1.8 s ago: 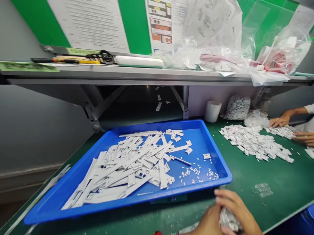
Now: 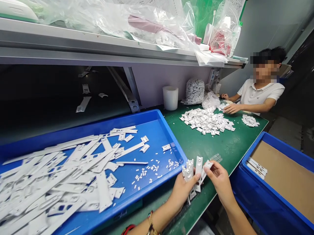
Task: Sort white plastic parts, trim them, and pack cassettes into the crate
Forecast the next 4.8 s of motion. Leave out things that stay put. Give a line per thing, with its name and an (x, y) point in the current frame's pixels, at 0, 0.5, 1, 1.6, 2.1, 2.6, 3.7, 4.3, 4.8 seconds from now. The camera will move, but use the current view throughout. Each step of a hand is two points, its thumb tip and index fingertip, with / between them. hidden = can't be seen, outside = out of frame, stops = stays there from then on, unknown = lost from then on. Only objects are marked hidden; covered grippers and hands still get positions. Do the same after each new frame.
white slotted plastic cassette: (205, 172) (207, 174) (211, 176) (256, 178) (256, 156) (259, 158) (260, 162) stops
left hand: (203, 173)/(200, 173) (203, 173)/(198, 175) (205, 179)/(198, 180) (202, 177)/(196, 176) unknown
right hand: (204, 168)/(205, 168) (210, 167)/(211, 169) (205, 166)/(207, 166) (257, 166)/(255, 165) (252, 154)/(254, 155) (255, 155)/(255, 154) (256, 159)/(257, 160) stops

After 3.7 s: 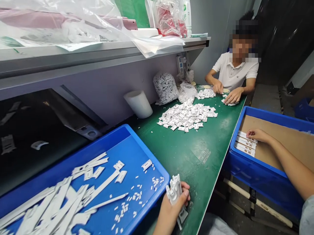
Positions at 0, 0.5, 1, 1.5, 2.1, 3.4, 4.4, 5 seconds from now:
bunch of white plastic cassettes: (176, 195) (174, 195) (174, 196) (178, 196) (179, 201) (184, 206) (178, 205) (179, 202)
white slotted plastic cassette: hidden hidden hidden hidden (173, 209) (246, 130) (234, 156) hidden
white slotted plastic cassette: hidden hidden hidden hidden hidden hidden (190, 190) (229, 151)
left hand: (188, 188)/(186, 189) (187, 189)/(186, 191) (187, 189)/(186, 191) (192, 196)/(188, 198) (190, 203)/(188, 197) (194, 198)/(199, 192) (192, 199)/(196, 190) (184, 191)/(192, 187)
right hand: (243, 135)/(244, 136) (242, 135)/(246, 137) (241, 135)/(244, 137) (251, 126)/(252, 133) (192, 185)/(194, 176) (240, 124)/(241, 124) (191, 194)/(190, 192) (238, 144)/(231, 140)

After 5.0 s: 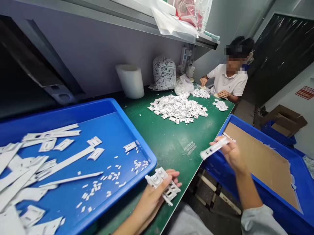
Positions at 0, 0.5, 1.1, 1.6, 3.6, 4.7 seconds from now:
bunch of white plastic cassettes: (163, 185) (166, 186) (166, 184) (165, 185) (166, 183) (166, 180)
white slotted plastic cassette: (214, 148) (229, 136) stops
left hand: (171, 175)/(176, 174) (179, 180)/(179, 181) (178, 176)/(178, 182) (178, 177)/(178, 182) (173, 173)/(173, 171) (166, 169)/(174, 168)
right hand: (223, 143)/(218, 140) (227, 129)/(227, 129) (225, 131)/(225, 130) (226, 131)/(226, 132) (226, 129)/(227, 128) (180, 158)/(174, 160)

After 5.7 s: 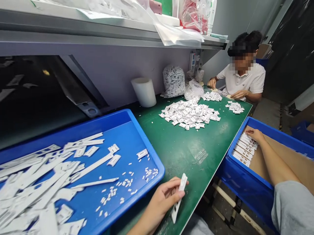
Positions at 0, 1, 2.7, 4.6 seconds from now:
bunch of white plastic cassettes: (179, 197) (229, 145) hidden hidden
left hand: (188, 191)/(190, 185) (184, 187)/(180, 180) outside outside
right hand: (249, 127)/(250, 127) (228, 140)/(223, 141) (208, 140)/(212, 145) outside/(87, 190)

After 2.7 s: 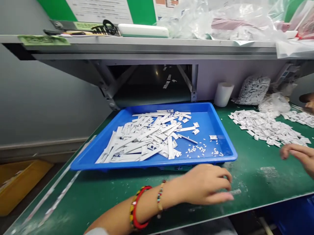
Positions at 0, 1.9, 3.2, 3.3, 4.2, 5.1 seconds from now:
small stack of white plastic cassettes: hidden (193, 145) (174, 145) (175, 145) (189, 137) (191, 145)
white slotted plastic cassette: hidden (173, 138) (172, 135) (167, 134) (167, 137) hidden
left hand: (236, 204)/(229, 197) (182, 151)/(177, 141) (174, 144)/(172, 143) (173, 141)/(170, 142) (170, 134)/(172, 137) (181, 169)/(191, 164)
right hand: (288, 150)/(287, 159) (189, 141)/(190, 133) (174, 142)/(174, 135) (176, 139)/(173, 135) (183, 137)/(186, 125) (195, 138)/(190, 144)

